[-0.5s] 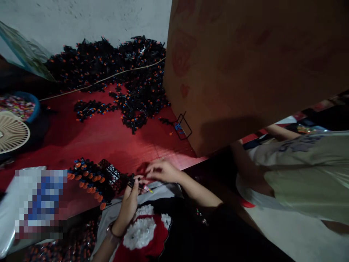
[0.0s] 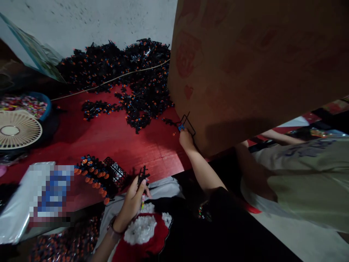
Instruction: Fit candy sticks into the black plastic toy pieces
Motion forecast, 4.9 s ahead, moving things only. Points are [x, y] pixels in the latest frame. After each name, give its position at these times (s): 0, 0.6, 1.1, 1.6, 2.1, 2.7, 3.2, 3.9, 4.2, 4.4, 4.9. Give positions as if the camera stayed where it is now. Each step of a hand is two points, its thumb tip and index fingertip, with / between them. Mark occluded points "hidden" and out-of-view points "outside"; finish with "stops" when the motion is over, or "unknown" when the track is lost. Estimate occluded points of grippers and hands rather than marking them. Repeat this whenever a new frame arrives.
black toy gun with candy stick: [142, 180] [145, 184] [146, 185] [144, 185] [146, 184] [150, 185] [148, 179] [142, 181] [144, 180] [143, 181] [144, 186]
small blue plastic tip: [181, 129] [156, 166] [153, 175] [151, 176] [153, 175] [157, 180] [153, 175] [149, 169] [151, 171] [151, 172] [152, 180]
small orange plastic cap: [174, 134] [174, 134] [174, 134] [174, 134] [174, 134] [174, 134] [174, 134] [175, 136] [174, 135] [171, 136] [148, 168]
left hand: [146, 178]/[147, 182] [146, 186]/[147, 194] [146, 189]/[147, 197] [145, 188]/[149, 193] [146, 188]/[150, 191] [146, 194]/[152, 187] [146, 183]/[150, 183] [143, 181]/[145, 176] [143, 181]/[147, 177] [143, 184]/[145, 179] [142, 187]/[145, 185]
right hand: [182, 135]/[180, 133] [155, 166]/[157, 165] [151, 176]/[149, 170] [149, 177]/[146, 170] [151, 176]/[148, 170] [156, 177]/[150, 180] [152, 169]/[148, 173] [176, 135]/[175, 132] [174, 133]/[172, 133] [169, 135]/[167, 137] [146, 167]/[146, 166]

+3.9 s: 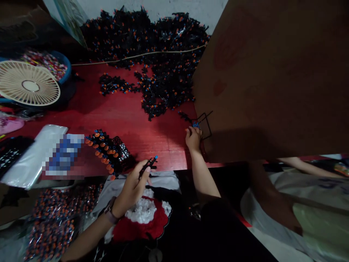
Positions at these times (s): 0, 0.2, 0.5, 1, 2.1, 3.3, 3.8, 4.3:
black toy gun with candy stick: [148, 166] [150, 166] [149, 167] [150, 172] [146, 173] [141, 175] [137, 158] [127, 159]
small blue plastic tip: [156, 157] [159, 159] [159, 160] [159, 168] hidden [144, 178] [146, 154] hidden
small orange plastic cap: [187, 131] [187, 129] [184, 130] [157, 156] hidden [140, 183] [145, 158] hidden
left hand: [149, 167]/[151, 162] [150, 167]/[152, 164] [150, 170]/[151, 165] [148, 172]/[151, 171] [144, 180]/[150, 173] [133, 185]/[136, 183] [96, 168]/[95, 169] [107, 166]/[109, 164]
right hand: [189, 130]/[188, 127] [187, 127]/[185, 127] [182, 129]/[179, 130] [158, 155]/[157, 154] [149, 169]/[147, 172] [134, 174]/[132, 168] [127, 162]/[126, 163] [128, 166]/[122, 162]

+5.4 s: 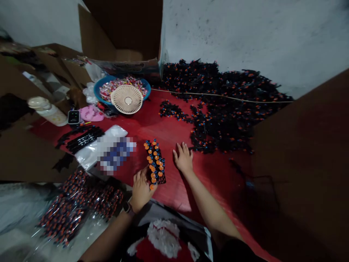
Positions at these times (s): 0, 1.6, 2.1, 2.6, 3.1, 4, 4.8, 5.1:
black rack of toy guns with orange tips: [155, 164] [107, 147] [106, 145] [104, 142] stops
loose black plastic toy piece: [236, 166] [236, 166] [236, 166] [242, 166] [243, 155] [226, 130] hidden hidden
heap of black plastic toy pieces: [217, 131] [217, 131] [217, 131] [217, 131] [217, 131] [199, 119] [197, 117] [189, 114]
left hand: [153, 180]/[151, 169] [107, 163]/[103, 164] unknown
right hand: [174, 150]/[177, 144] [175, 152]/[178, 146] [176, 151]/[177, 144] [224, 152]/[233, 152] [236, 152]/[238, 148] [199, 122]/[200, 119] [220, 117]/[223, 115] [204, 114]/[207, 111]

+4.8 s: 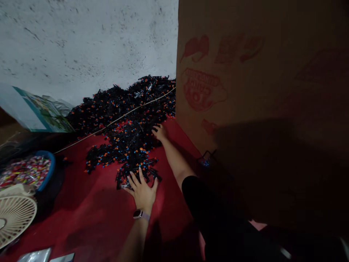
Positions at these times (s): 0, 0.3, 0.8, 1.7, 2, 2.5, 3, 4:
heap of black plastic toy pieces: [135, 148] [124, 152] [127, 162] [125, 169] stops
round cream slotted basket: [12, 218] [12, 218] [12, 218] [16, 217] [31, 224] outside outside outside
blue basin of candy sticks: [25, 173] [25, 173] [25, 173] [25, 173] [25, 173] [25, 173] [25, 173] [47, 196]
left hand: [154, 177]/[139, 168] [152, 177]/[137, 169] [149, 186]/[134, 177] [6, 232]/outside [4, 251]/outside outside [26, 234]/[35, 231] [35, 235]/[34, 237]
right hand: [153, 130]/[154, 127] [139, 139]/[140, 135] [148, 162]/[149, 155] [152, 169]/[152, 167] stops

